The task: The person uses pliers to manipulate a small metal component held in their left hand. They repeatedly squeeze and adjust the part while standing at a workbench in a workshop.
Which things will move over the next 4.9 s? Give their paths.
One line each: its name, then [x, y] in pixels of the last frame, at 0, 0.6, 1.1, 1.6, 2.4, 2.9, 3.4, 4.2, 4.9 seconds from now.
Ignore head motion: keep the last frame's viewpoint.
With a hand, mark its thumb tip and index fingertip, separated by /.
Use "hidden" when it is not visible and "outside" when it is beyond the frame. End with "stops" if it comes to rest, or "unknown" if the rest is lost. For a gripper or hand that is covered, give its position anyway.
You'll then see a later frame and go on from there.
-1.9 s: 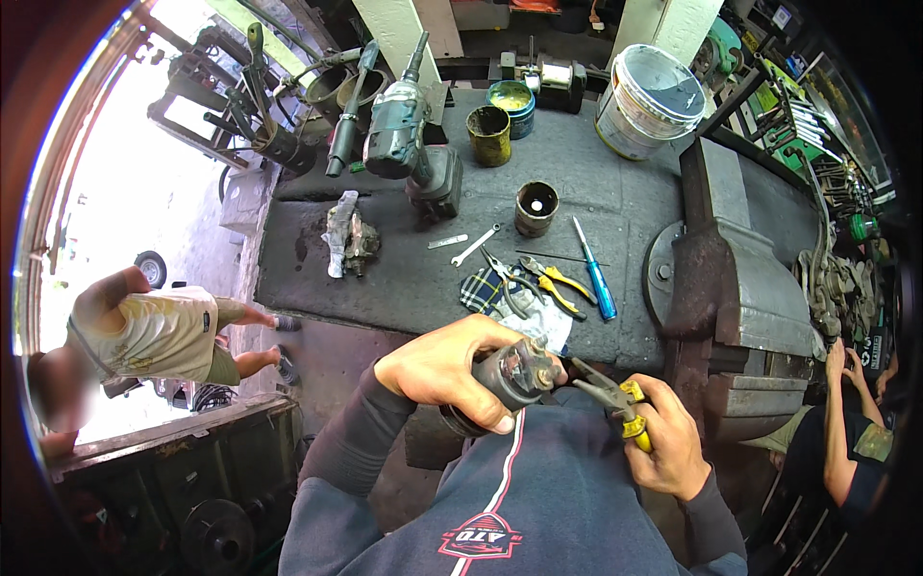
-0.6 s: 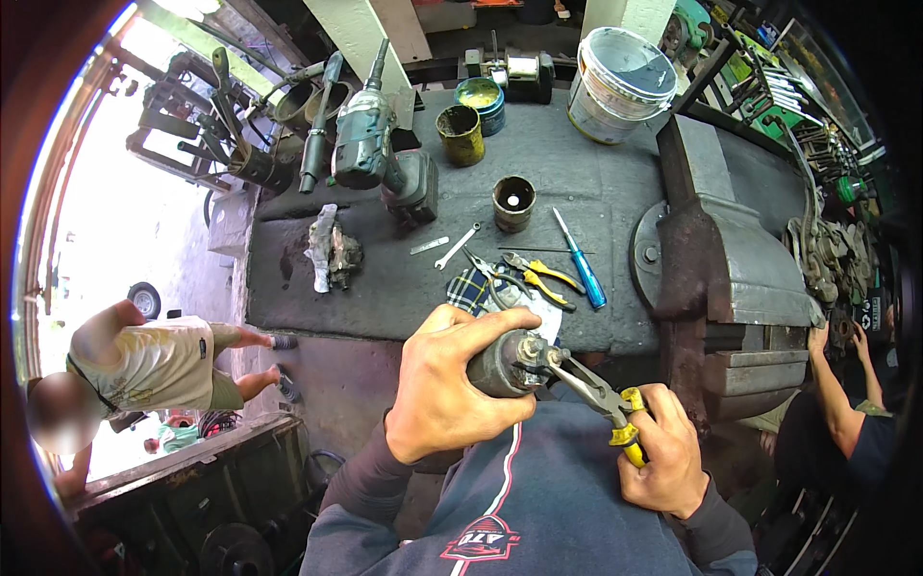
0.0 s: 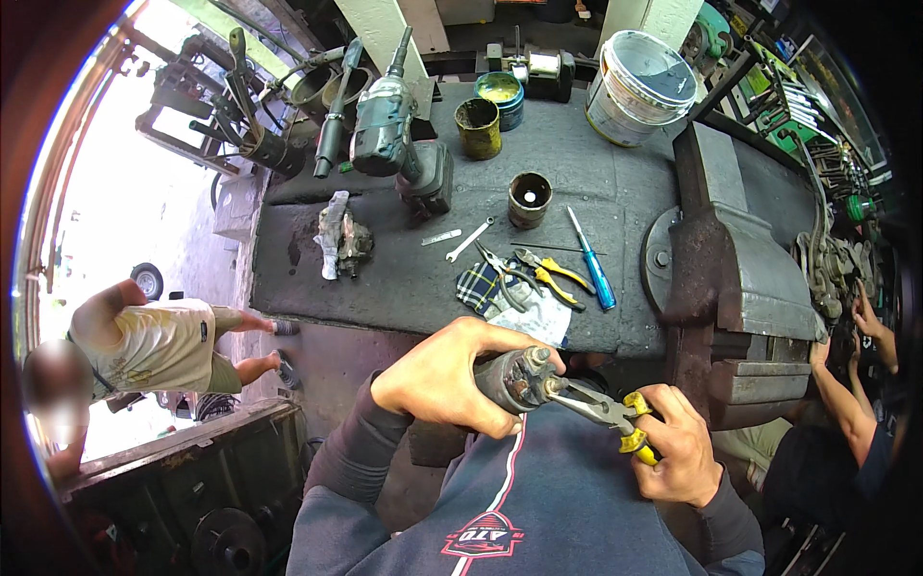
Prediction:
black cylindrical starter solenoid: [515, 380] [500, 403] [508, 375] [519, 357] [528, 360] [520, 378] [512, 389] [518, 346] [525, 343]
yellow-handled long-nose pliers: [613, 413] [611, 412] [622, 406] [617, 398] [623, 402] [621, 414] [617, 414] [618, 397] [622, 393]
left hand: [508, 432]/[549, 371] [495, 446]/[548, 419] [522, 406]/[554, 363] [539, 396]/[542, 340] [535, 383]/[543, 319] [519, 424]/[551, 363] [509, 441]/[554, 381] [538, 376]/[533, 311] [532, 361]/[536, 295]
right hand: [637, 453]/[632, 433] [640, 445]/[630, 426] [620, 458]/[628, 428] [621, 452]/[630, 415] [638, 450]/[639, 426] [640, 455]/[637, 436] [638, 453]/[630, 428] [619, 454]/[633, 419] [631, 451]/[637, 413]

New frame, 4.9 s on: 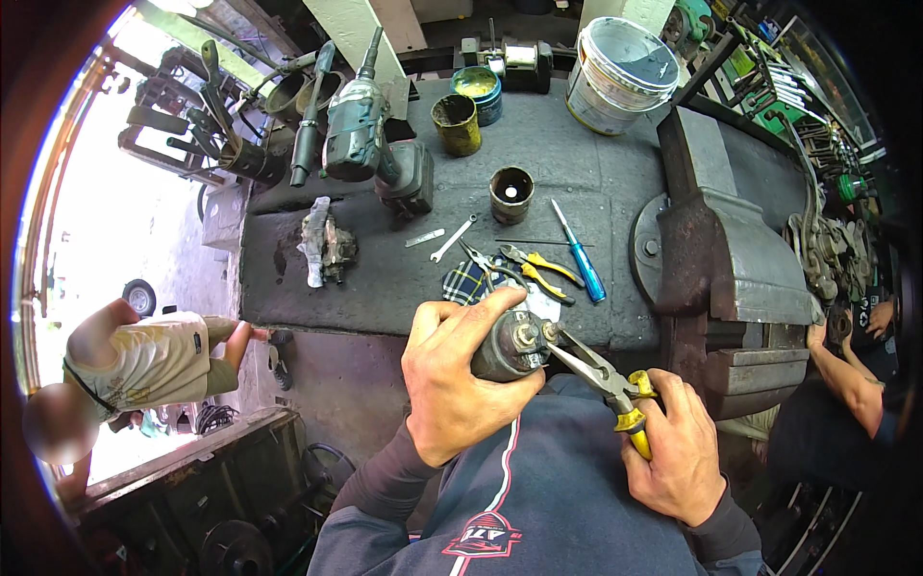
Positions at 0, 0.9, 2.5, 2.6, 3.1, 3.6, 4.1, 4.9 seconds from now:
black cylindrical starter solenoid: [511, 344] [509, 384] [516, 362] [513, 364] [493, 407] [505, 370] [509, 353] [513, 365]
yellow-handled long-nose pliers: [614, 389] [617, 413] [614, 400] [616, 401] [602, 418] [617, 400] [608, 394] [608, 398]
left hand: [519, 361]/[519, 295] [510, 440]/[545, 375] [531, 383]/[531, 320] [529, 399]/[537, 332] [494, 451]/[544, 415] [530, 401]/[540, 354] [535, 380]/[520, 330] [523, 398]/[528, 339]
right hand: [627, 447]/[631, 408] [636, 452]/[634, 434] [619, 449]/[629, 421] [629, 452]/[628, 421] [621, 457]/[612, 433] [613, 452]/[625, 421] [610, 445]/[621, 411] [624, 445]/[617, 419]

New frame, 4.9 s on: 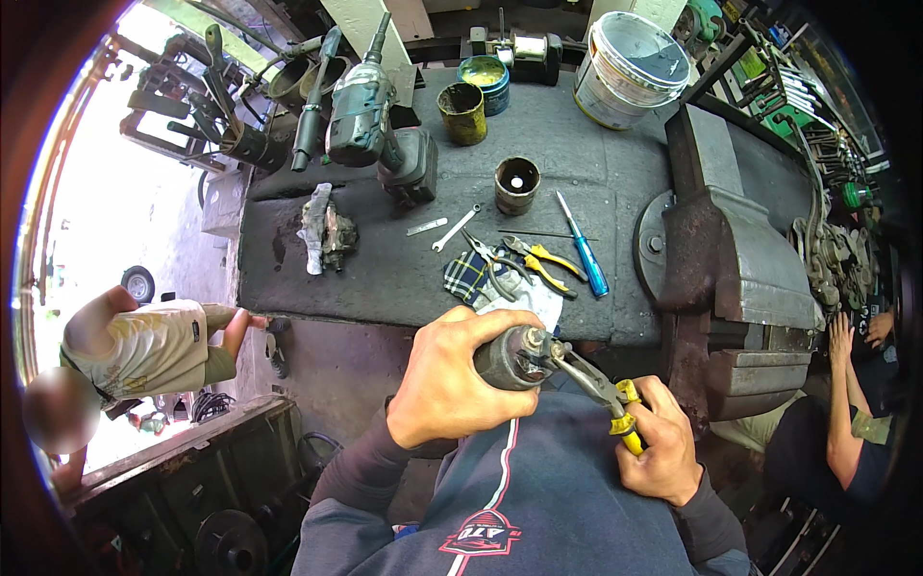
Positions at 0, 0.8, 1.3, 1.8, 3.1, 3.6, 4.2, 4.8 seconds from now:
black cylindrical starter solenoid: [515, 359] [499, 374] [495, 363] [491, 376] [508, 369] [512, 364] [512, 366] [513, 374]
yellow-handled long-nose pliers: [609, 395] [599, 403] [612, 387] [617, 397] [625, 400] [620, 403] [637, 400] [642, 407]
left hand: [524, 392]/[531, 332] [497, 424]/[534, 371] [507, 412]/[535, 351] [504, 427]/[544, 360] [536, 426]/[543, 351] [550, 403]/[538, 339] [539, 387]/[529, 326] [530, 391]/[532, 333]
right hand: [623, 443]/[618, 416] [616, 443]/[607, 425] [616, 437]/[621, 407] [613, 453]/[627, 418] [622, 457]/[632, 427] [630, 458]/[642, 423] [649, 456]/[659, 414] [664, 451]/[669, 421]

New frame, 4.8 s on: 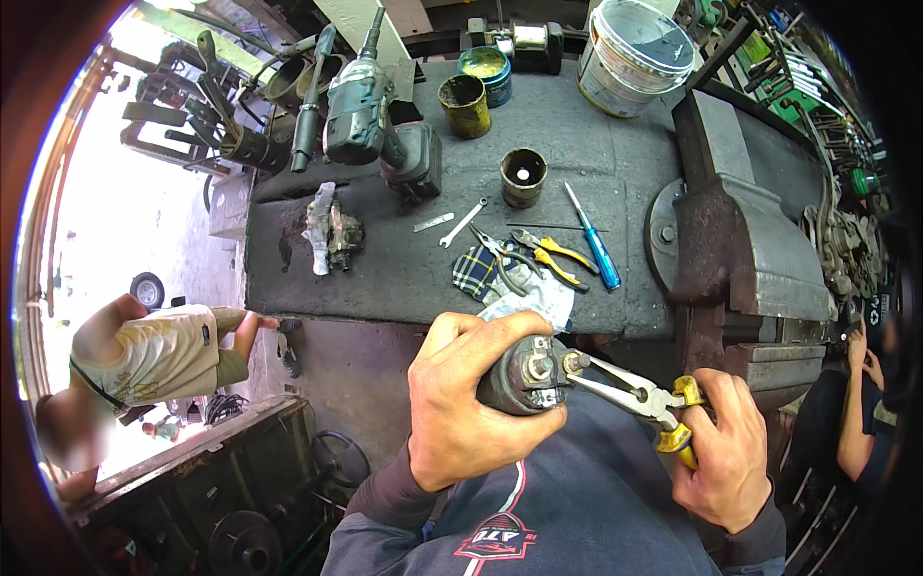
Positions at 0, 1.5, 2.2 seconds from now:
yellow-handled long-nose pliers: [658, 405] [630, 411] [625, 412]
left hand: [543, 391]/[544, 332] [526, 432]/[541, 366] [514, 446]/[543, 383]
right hand: [679, 449]/[685, 419] [662, 452]/[657, 429] [651, 446]/[645, 427]

